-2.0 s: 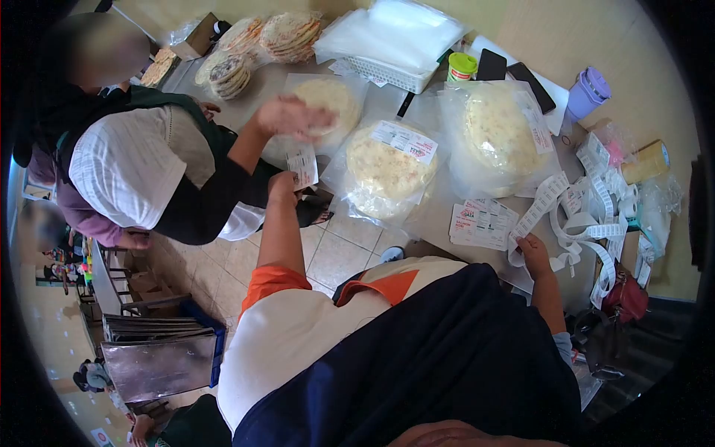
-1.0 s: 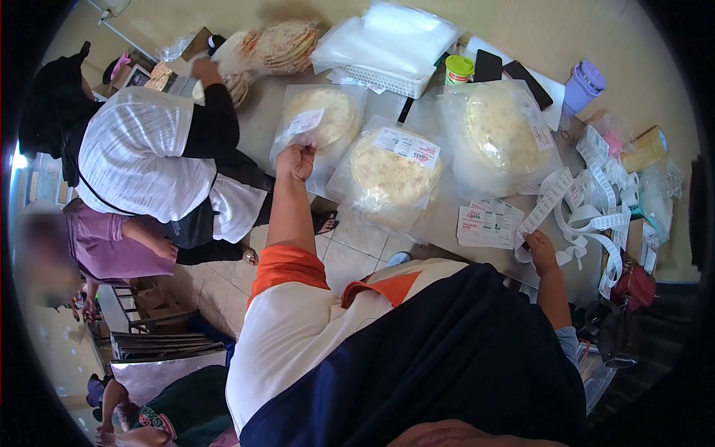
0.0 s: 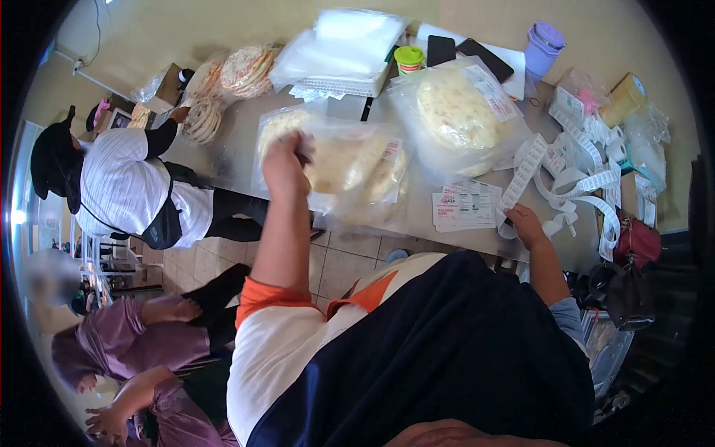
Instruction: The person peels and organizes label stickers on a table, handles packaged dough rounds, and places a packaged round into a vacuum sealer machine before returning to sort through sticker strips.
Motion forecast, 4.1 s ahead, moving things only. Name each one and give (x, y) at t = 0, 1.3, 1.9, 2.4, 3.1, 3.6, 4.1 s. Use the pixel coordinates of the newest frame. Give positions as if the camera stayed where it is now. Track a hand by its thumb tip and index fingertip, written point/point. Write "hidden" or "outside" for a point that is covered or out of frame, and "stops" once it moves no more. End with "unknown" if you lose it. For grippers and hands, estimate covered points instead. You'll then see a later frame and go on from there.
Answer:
long white sticker strip: (524, 171) (542, 195) (533, 195) (524, 188) (523, 188) (534, 188) (526, 187)
printed product label: (306, 145) (371, 106) stops
bagged dough round: (341, 164) (362, 129) stops
left hand: (291, 133)/(299, 133) (511, 240)/(518, 224) (507, 243)/(512, 233) (466, 212)/(459, 212) (458, 213)/(442, 189) (447, 207)/(439, 198) (444, 210)/(441, 208)
right hand: (506, 210)/(500, 210) (529, 222)/(519, 233) (512, 223)/(505, 236) (501, 226)/(503, 231) (494, 231)/(495, 233) (517, 219)/(514, 212) (510, 210)/(507, 204)

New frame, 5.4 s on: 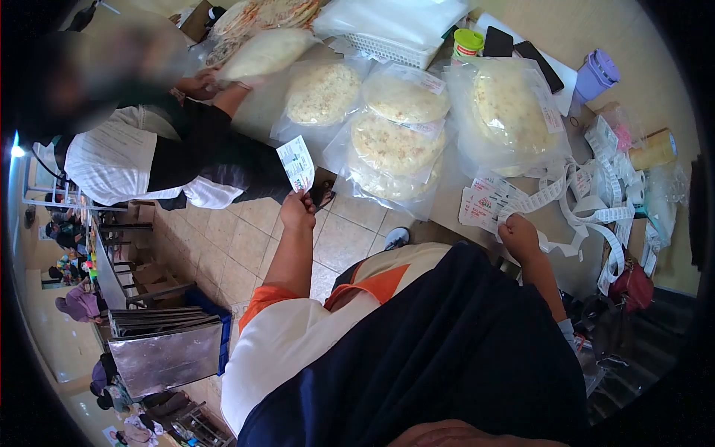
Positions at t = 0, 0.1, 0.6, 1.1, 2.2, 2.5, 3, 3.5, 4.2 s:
long white sticker strip: (538, 199) (539, 199) (537, 201) (536, 202) (540, 200) (540, 200) (561, 209) (568, 218) (565, 219)
printed product label: (296, 163) (299, 158) (306, 147) (282, 160) (306, 83) (305, 37) (398, 76) (397, 70) (397, 70)
bagged dough round: hidden hidden (325, 79) (325, 79) (327, 78) (324, 85) (393, 97) (391, 91) (391, 91)
left hand: (301, 189)/(302, 187) (303, 184)/(304, 183) (302, 156)/(304, 154) (276, 185)/(278, 183) (296, 74)/(300, 78) (304, 13)/(307, 13) (404, 127)/(404, 135) (542, 243)/(547, 226) (543, 253)/(551, 233)
right hand: (501, 227)/(506, 230) (502, 227)/(506, 230) (501, 229)/(505, 231) (500, 231)/(505, 233) (501, 231)/(504, 235) (501, 231)/(505, 233) (548, 230)/(536, 227) (532, 256)/(529, 262) (557, 243)/(548, 253)

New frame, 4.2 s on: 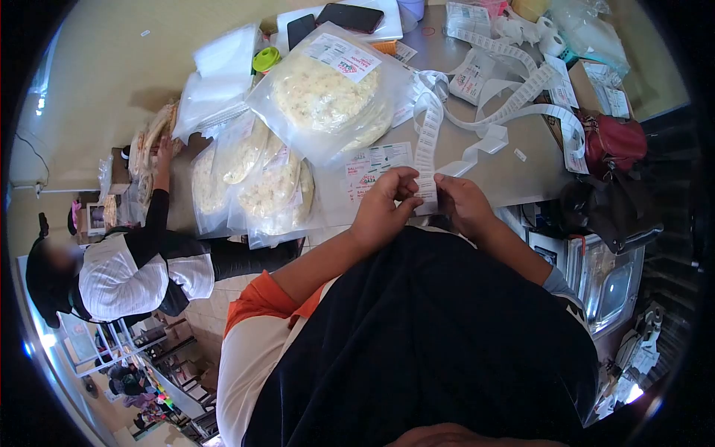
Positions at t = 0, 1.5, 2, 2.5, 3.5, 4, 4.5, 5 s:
long white sticker strip: (427, 148) (425, 143) (430, 146) (415, 148) (384, 160) (398, 158) (386, 156) (410, 152)
printed product label: (378, 163) (378, 163) (381, 168) (346, 174) (208, 191) (205, 186) stops
left hand: (420, 199)/(415, 174) (383, 191)/(361, 179) (367, 203)/(353, 176) (320, 194)/(324, 183) (210, 205)/(213, 204) (214, 203)/(220, 203) (357, 196)/(354, 181) (387, 206)/(385, 195)
right hand: (437, 177)/(433, 194) (427, 199)/(429, 198) (436, 190)/(432, 190) (417, 192)/(415, 189) (389, 206)/(393, 205) (402, 196)/(404, 197) (392, 186)/(388, 192) (410, 183)/(408, 195)

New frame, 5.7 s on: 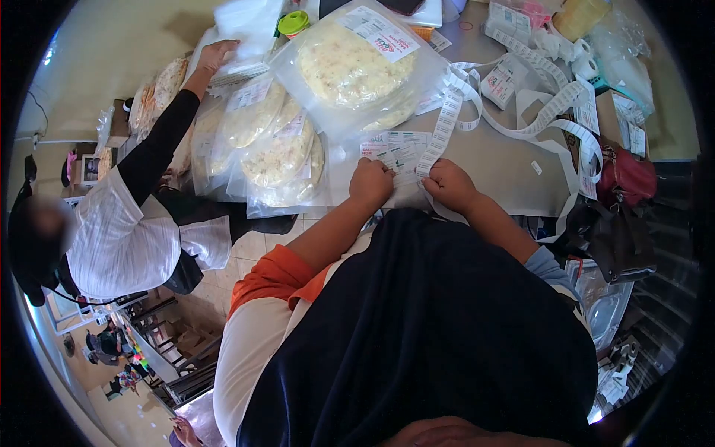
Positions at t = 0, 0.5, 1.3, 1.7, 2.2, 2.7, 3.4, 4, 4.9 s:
printed product label: (395, 150) (395, 150) (387, 160) (385, 152) (249, 145) (215, 193) (239, 214) (233, 236) (258, 191)
left hand: (394, 174)/(384, 173) (375, 183)/(354, 159) (367, 177)/(359, 177) (358, 183)/(359, 172) (231, 173)/(233, 170) (228, 209)/(229, 206) (241, 241)/(245, 235) (239, 260)/(243, 255) (257, 216)/(263, 214)

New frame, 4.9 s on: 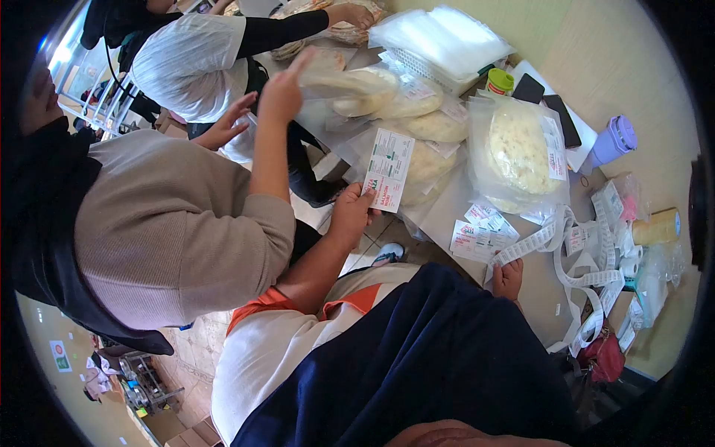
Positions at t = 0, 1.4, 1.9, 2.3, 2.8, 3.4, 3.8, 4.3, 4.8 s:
printed product label: (388, 170) (371, 129) (362, 132) (355, 126) (361, 114) (352, 105) (348, 101) (358, 87) (356, 76)
left hand: (373, 189)/(379, 192) (363, 147)/(364, 149) (504, 194)/(501, 166) (504, 199)/(503, 186) (551, 110)/(542, 99) (352, 114)/(354, 117) (353, 106)/(355, 108) (361, 88)/(364, 98) (381, 100)/(370, 105)

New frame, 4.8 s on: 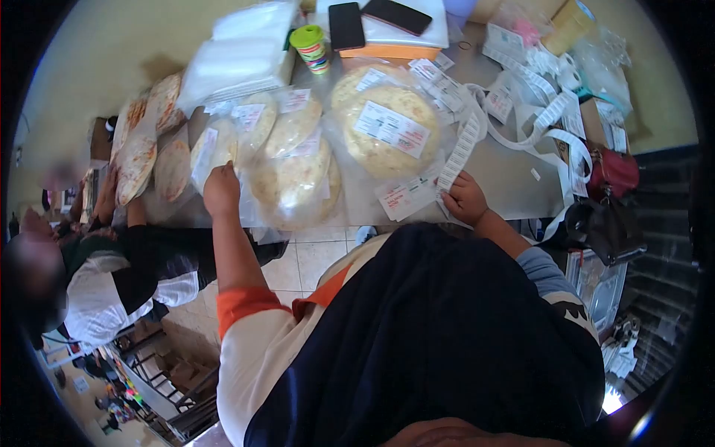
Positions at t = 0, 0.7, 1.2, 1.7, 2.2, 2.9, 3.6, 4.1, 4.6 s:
long white sticker strip: (461, 151) (500, 99) (511, 75) stops
small stack of printed labels: (410, 196) (437, 183) (439, 182) (436, 185) (434, 192) (431, 211) (480, 194) (509, 182) (498, 187)
left hand: (228, 161)/(227, 171) (426, 215)/(417, 184) (427, 218)/(419, 180) (421, 227)/(427, 194) (412, 223)/(419, 194) (389, 230)/(404, 206) (450, 210)/(456, 194) (476, 186)/(471, 167) (468, 186)/(469, 172)
right hand: (445, 196)/(439, 186) (534, 121)/(529, 106) (472, 119)/(484, 107) (439, 210)/(444, 178) (435, 206)/(438, 170) (454, 226)/(449, 216) (500, 193)/(491, 186) (520, 194)/(517, 182) (505, 199)/(506, 186)

